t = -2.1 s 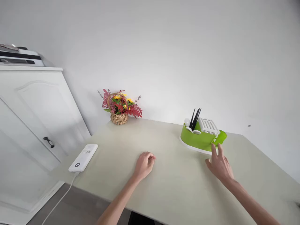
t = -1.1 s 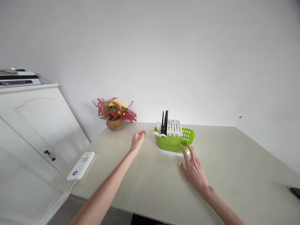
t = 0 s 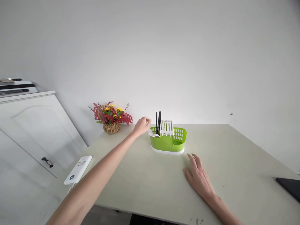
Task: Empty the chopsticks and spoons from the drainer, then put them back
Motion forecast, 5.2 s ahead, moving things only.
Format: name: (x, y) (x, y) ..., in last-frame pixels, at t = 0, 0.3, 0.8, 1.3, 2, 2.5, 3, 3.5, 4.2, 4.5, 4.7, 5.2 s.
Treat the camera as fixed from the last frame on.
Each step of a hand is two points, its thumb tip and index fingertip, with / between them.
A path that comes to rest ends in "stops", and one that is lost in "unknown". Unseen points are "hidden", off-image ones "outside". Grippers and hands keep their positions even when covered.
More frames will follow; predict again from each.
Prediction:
bunch of black chopsticks: (158, 124) (160, 123) (161, 122) (140, 112) (113, 159) (113, 165) (112, 170) (112, 167) stops
left hand: (151, 120)/(150, 122) (161, 116)/(154, 116) (162, 115)/(162, 118) (128, 104)/(131, 103) (125, 139)/(126, 141) (123, 146)/(124, 146) (125, 147)/(125, 144) (133, 130)/(135, 130) (151, 125)/(155, 130) (159, 136)/(157, 132) (162, 139)/(159, 133) (161, 136)/(156, 137)
right hand: (189, 167)/(187, 155) (188, 167)/(187, 155) (188, 166)/(187, 156) (188, 167)/(187, 158) stops

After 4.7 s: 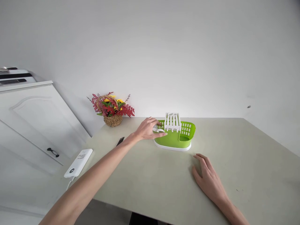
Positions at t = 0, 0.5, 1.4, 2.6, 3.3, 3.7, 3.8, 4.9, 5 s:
bunch of white spoons: (158, 129) (157, 128) (159, 125) (151, 105) (130, 143) (127, 151) (127, 151) (130, 151) (129, 151)
left hand: (165, 135)/(163, 128) (164, 130)/(158, 131) (163, 122)/(160, 126) (147, 92)/(147, 101) (133, 129)/(130, 136) (134, 139)/(130, 145) (134, 140)/(130, 145) (137, 139)/(135, 142) (138, 139)/(135, 141)

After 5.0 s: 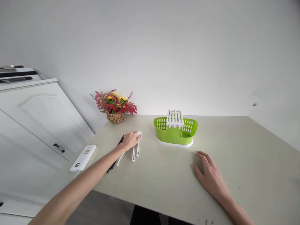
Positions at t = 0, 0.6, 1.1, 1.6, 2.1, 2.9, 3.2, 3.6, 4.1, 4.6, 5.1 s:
green and white cutlery drainer: (175, 130) (175, 130) (171, 126) (141, 121) (135, 123) stops
pair of black chopsticks: hidden hidden hidden hidden hidden hidden (112, 157) (110, 158) (128, 151) (155, 140) (127, 143)
left hand: (140, 135)/(137, 137) (167, 106)/(166, 107) (176, 119)/(178, 111) (140, 114)/(142, 107) (135, 117)/(136, 110) (118, 147)/(115, 148) (119, 149)/(114, 151) (117, 152)/(114, 151) unknown

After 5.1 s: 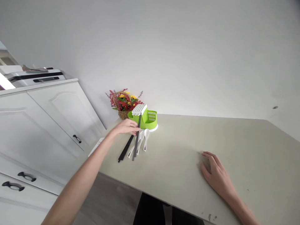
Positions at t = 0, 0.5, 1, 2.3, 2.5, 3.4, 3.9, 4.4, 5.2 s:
bunch of black chopsticks: (126, 148) (126, 148) (124, 149) (154, 143) (159, 148) (166, 153) (171, 163) stops
bunch of white spoons: (140, 142) (140, 142) (140, 142) (140, 142) (140, 142) (140, 142) (140, 142) (143, 139) (161, 140)
pair of black chopsticks: (137, 136) (123, 147) hidden hidden hidden hidden hidden hidden hidden
left hand: (143, 131)/(140, 131) (129, 142)/(127, 141) (130, 146)/(129, 142) (154, 130)/(152, 133) (154, 130)/(154, 139) (170, 141)/(166, 147) (141, 149)/(134, 143) (147, 144)/(140, 139) (161, 148)/(160, 150)
right hand: (203, 163)/(202, 156) (202, 163)/(201, 156) (202, 164)/(202, 156) (192, 161)/(190, 156) (173, 154)/(168, 150) unknown

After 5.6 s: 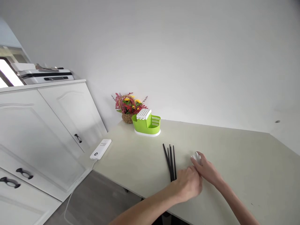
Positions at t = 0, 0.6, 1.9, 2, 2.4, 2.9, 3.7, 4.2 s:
green and white cutlery drainer: (146, 123) (146, 123) (153, 123) (156, 124) (176, 127) (191, 132) (192, 135) (192, 135)
bunch of white spoons: (196, 159) (199, 172) (199, 178) stops
pair of black chopsticks: hidden hidden hidden hidden hidden hidden (168, 167) (164, 161)
left hand: (199, 175)/(197, 177) (206, 183)/(198, 179) (155, 116)/(154, 111) (159, 116)/(158, 111) (181, 117)/(180, 113) (197, 123)/(196, 118) (168, 163)/(167, 165) (163, 158)/(160, 165)
right hand: (192, 156)/(196, 153) (197, 159)/(196, 155) (216, 158)/(214, 158) (215, 158)/(213, 158) (215, 158)/(213, 157) (216, 160)/(214, 158) (224, 167)/(225, 165) (176, 152)/(177, 152)

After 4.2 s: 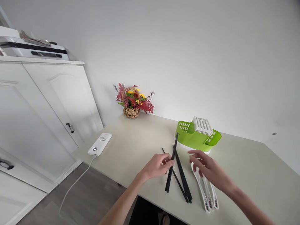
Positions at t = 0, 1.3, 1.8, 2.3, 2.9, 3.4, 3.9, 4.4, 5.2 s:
bunch of black chopsticks: (181, 176) (181, 176) (181, 176) (181, 176) (181, 176) (177, 171) stops
pair of black chopsticks: (172, 162) (201, 110) (190, 121) (193, 121) stops
pair of black chopsticks: hidden hidden hidden hidden hidden hidden (178, 169) (180, 166) (187, 168)
left hand: (176, 161)/(171, 167) (160, 161)/(162, 161) (160, 159)/(161, 162) (161, 158)/(161, 163) (162, 159)/(162, 163) (163, 158)/(163, 162) (163, 159)/(163, 162) (164, 158)/(164, 162) (184, 144)/(183, 149)
right hand: (192, 156)/(189, 155) (207, 98)/(209, 105) (191, 110)/(193, 116) (192, 117)/(196, 119) (186, 160)/(185, 161) (177, 162)/(177, 164) (178, 163)/(178, 163) (177, 158)/(179, 162) (183, 163)/(192, 172)

